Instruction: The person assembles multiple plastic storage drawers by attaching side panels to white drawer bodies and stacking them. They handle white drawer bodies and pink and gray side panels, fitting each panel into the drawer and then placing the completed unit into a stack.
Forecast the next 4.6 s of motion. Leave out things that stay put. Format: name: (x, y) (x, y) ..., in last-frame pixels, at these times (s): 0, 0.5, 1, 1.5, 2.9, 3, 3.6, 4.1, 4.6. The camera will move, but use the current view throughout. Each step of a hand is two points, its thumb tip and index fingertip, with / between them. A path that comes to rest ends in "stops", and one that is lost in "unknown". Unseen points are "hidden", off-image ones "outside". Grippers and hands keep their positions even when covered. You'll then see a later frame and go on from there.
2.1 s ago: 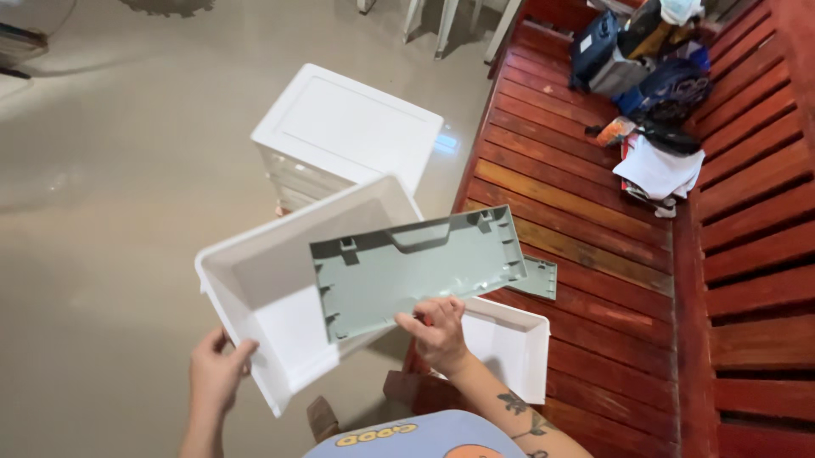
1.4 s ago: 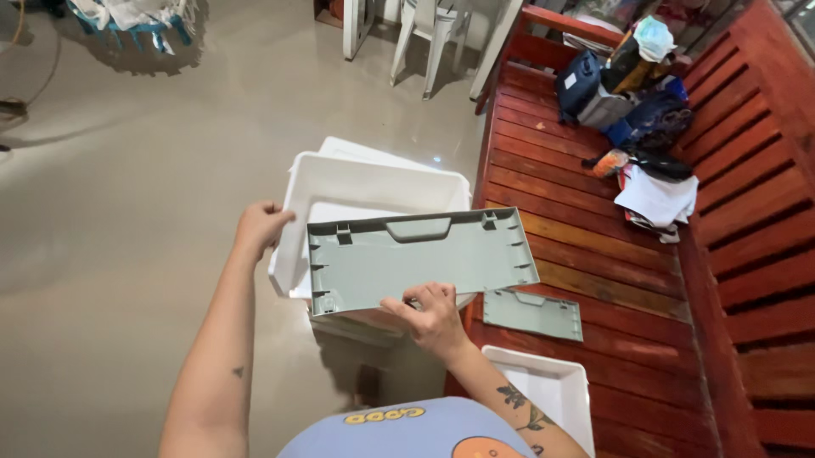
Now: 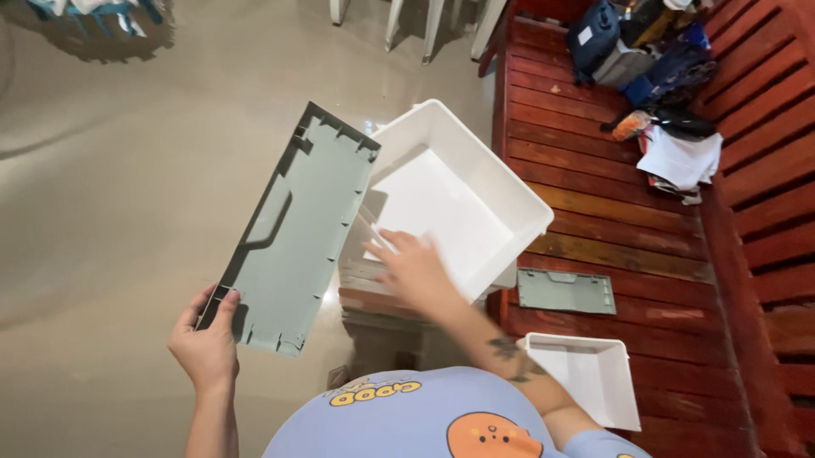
white plastic drawer body: (446, 204) (424, 214) (450, 221) (450, 221) (398, 249) (402, 254) (398, 267) stops
gray-green drawer panel: (293, 232) (281, 211) (298, 203) (257, 280) (332, 196) (338, 204) (329, 229) stops
left hand: (233, 292)/(216, 285) (239, 288)/(227, 286) (257, 300)/(239, 293) (112, 360)/(190, 299) (309, 277)/(294, 250) (316, 282)/(301, 254) (311, 301)/(287, 275) (308, 313)/(290, 283) (310, 341)/(292, 284)
right hand: (382, 282)/(371, 246) (417, 302)/(414, 293) (344, 235)/(353, 211) (309, 229)/(290, 214) (401, 167)/(399, 139) (406, 144)/(401, 112) (383, 163)/(370, 118) (381, 162)/(372, 128) (385, 160)/(371, 126)

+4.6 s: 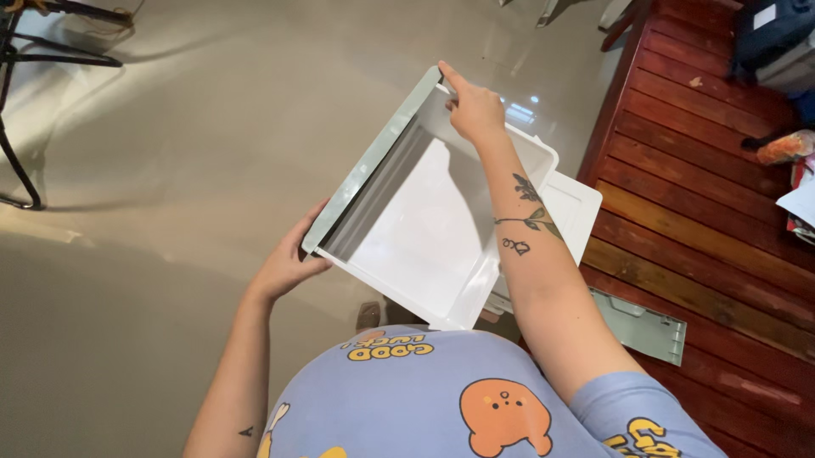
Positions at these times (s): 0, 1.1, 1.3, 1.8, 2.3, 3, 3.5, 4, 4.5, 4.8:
white plastic drawer body: (430, 214) (422, 221) (422, 223) (420, 225) (415, 224) (424, 220) stops
gray-green drawer panel: (372, 162) (353, 180) (347, 178) (336, 178) (342, 175) (344, 177) (349, 175) (355, 179) stops
left hand: (328, 261)/(325, 204) (312, 279)/(315, 222) (295, 270)/(299, 219) (280, 247)/(277, 222) (278, 247)/(278, 219) (285, 244)/(283, 224) (290, 244)/(290, 224) (298, 255)/(297, 231) (290, 259)/(295, 229) (314, 258)/(307, 225)
right hand: (449, 105)/(442, 64) (429, 93)/(420, 68) (424, 99)/(420, 74) (422, 99)/(420, 67) (426, 97)/(429, 97) (432, 94)/(435, 66) (433, 92)/(431, 63) (433, 91)/(427, 66) stops

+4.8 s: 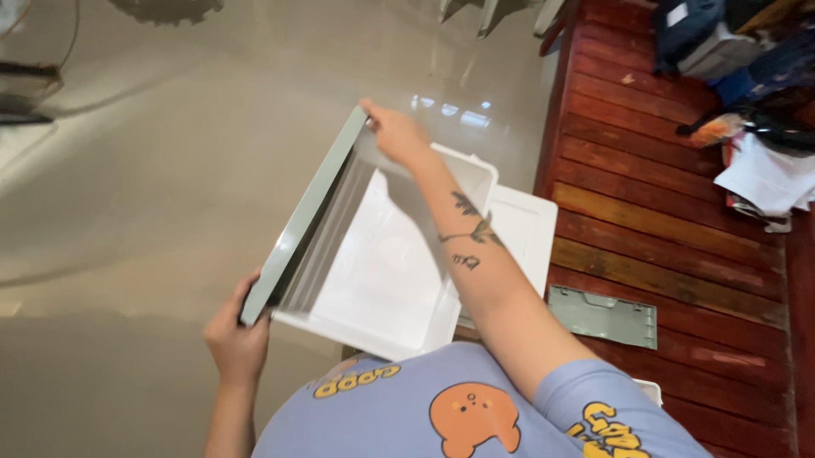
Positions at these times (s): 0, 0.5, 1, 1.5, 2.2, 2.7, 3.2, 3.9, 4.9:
white plastic drawer body: (382, 248) (398, 237) (398, 241) (389, 245) (397, 240) (410, 146) (397, 221) (375, 226) (406, 226)
gray-green drawer panel: (307, 216) (325, 201) (324, 208) (321, 214) (328, 222) (291, 102) (305, 179) (301, 199) (343, 179)
left hand: (270, 300)/(258, 268) (283, 302)/(270, 271) (292, 310)/(275, 288) (255, 287)/(248, 265) (321, 232)/(314, 214) (240, 157)/(280, 142) (290, 213)/(307, 210) (303, 257)/(305, 220) (322, 264)/(293, 196)
right hand: (376, 121)/(362, 100) (384, 116)/(377, 99) (378, 119)/(369, 101) (379, 122)/(372, 104) (463, 212)/(488, 189) (514, 181)/(528, 136) (518, 211)/(476, 205) (383, 260)/(373, 218) (332, 229)/(313, 184)

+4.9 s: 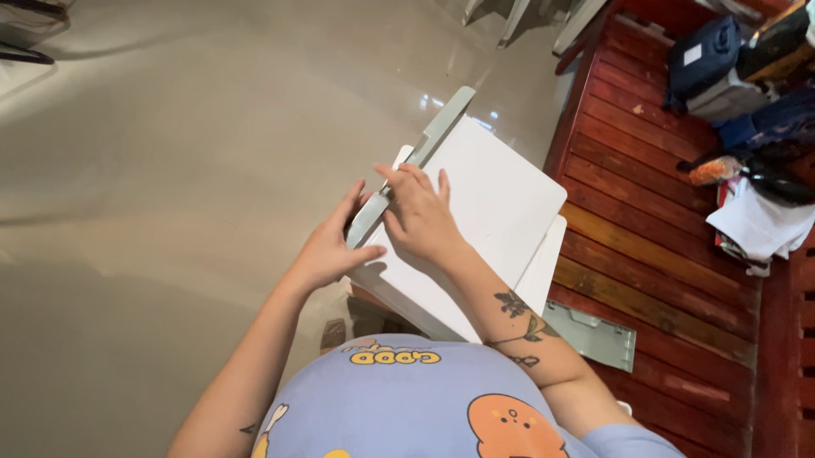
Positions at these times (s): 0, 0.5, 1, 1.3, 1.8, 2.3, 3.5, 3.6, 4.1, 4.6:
white plastic drawer body: (465, 223) (471, 218) (475, 224) (472, 228) (453, 238) (455, 247) (453, 261) (453, 260) (460, 260) (494, 288)
gray-green drawer panel: (410, 168) (408, 166) (411, 169) (413, 174) (403, 182) (395, 203) (387, 234) (386, 236) (393, 235) (423, 252)
left hand: (379, 248)/(358, 177) (378, 251)/(355, 224) (374, 251)/(358, 226) (374, 254)/(357, 229) (383, 263)/(360, 215) (430, 198)/(402, 156) (427, 162)/(416, 143) (429, 164)/(413, 140) (375, 224)/(379, 232) (389, 273)/(398, 301)
right hand: (389, 215)/(380, 168) (379, 232)/(357, 220) (374, 227)/(363, 221) (383, 230)/(364, 226) (435, 160)/(432, 136) (447, 127)/(437, 108) (443, 138)/(426, 116) (444, 133)/(422, 121) (424, 139)/(440, 114) (467, 147)/(481, 128)

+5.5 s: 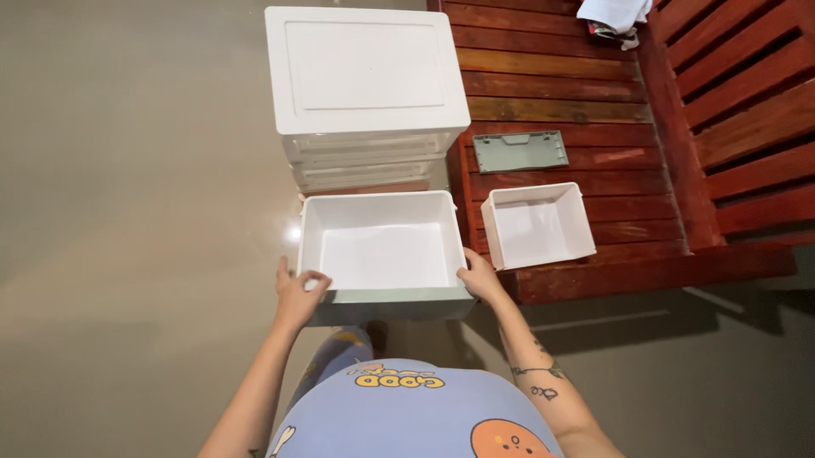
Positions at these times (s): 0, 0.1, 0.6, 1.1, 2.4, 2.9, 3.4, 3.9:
white plastic drawer body: (382, 244) (383, 249) (380, 244) (377, 236) (362, 205) (362, 183) hidden hidden
gray-green drawer panel: (388, 304) (389, 309) (391, 299) (390, 291) (367, 249) (364, 211) (393, 176) (393, 176)
left hand: (328, 280)/(320, 274) (318, 273)/(296, 262) (322, 283)/(301, 241) (319, 274)/(298, 237) (269, 207)/(267, 211) (265, 225)/(299, 218) (294, 220)/(332, 210) (395, 227)/(428, 230)
right hand: (461, 269)/(459, 247) (460, 273)/(460, 250) (454, 258)/(452, 234) (450, 243)/(447, 217) (433, 194)/(438, 192) (461, 196)/(431, 206) (466, 204)/(433, 201) (494, 244)/(465, 242)

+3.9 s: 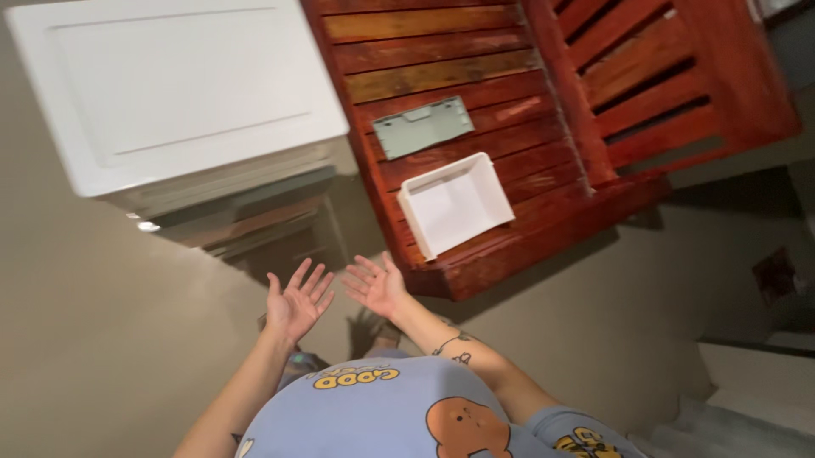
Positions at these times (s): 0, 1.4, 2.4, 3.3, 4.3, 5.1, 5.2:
white plastic drawer body: (456, 205) (456, 205) (455, 192) (313, 326) (223, 124) (273, 63) (273, 63)
gray-green drawer panel: (423, 127) (423, 127) (447, 121) (405, 286) (351, 196) (259, 186) (254, 188)
left hand: (267, 272)/(310, 260) (411, 208)/(401, 207) (419, 222)/(410, 218) (298, 395)/(292, 389) (104, 181)/(71, 169) (169, 192)/(132, 167) (244, 228)/(153, 189)
right hand: (386, 252)/(358, 257) (445, 176)/(438, 168) (453, 145)/(444, 143) (442, 332)/(435, 343) (345, 267)/(321, 273) (316, 208)/(290, 188) (309, 187)/(287, 153)

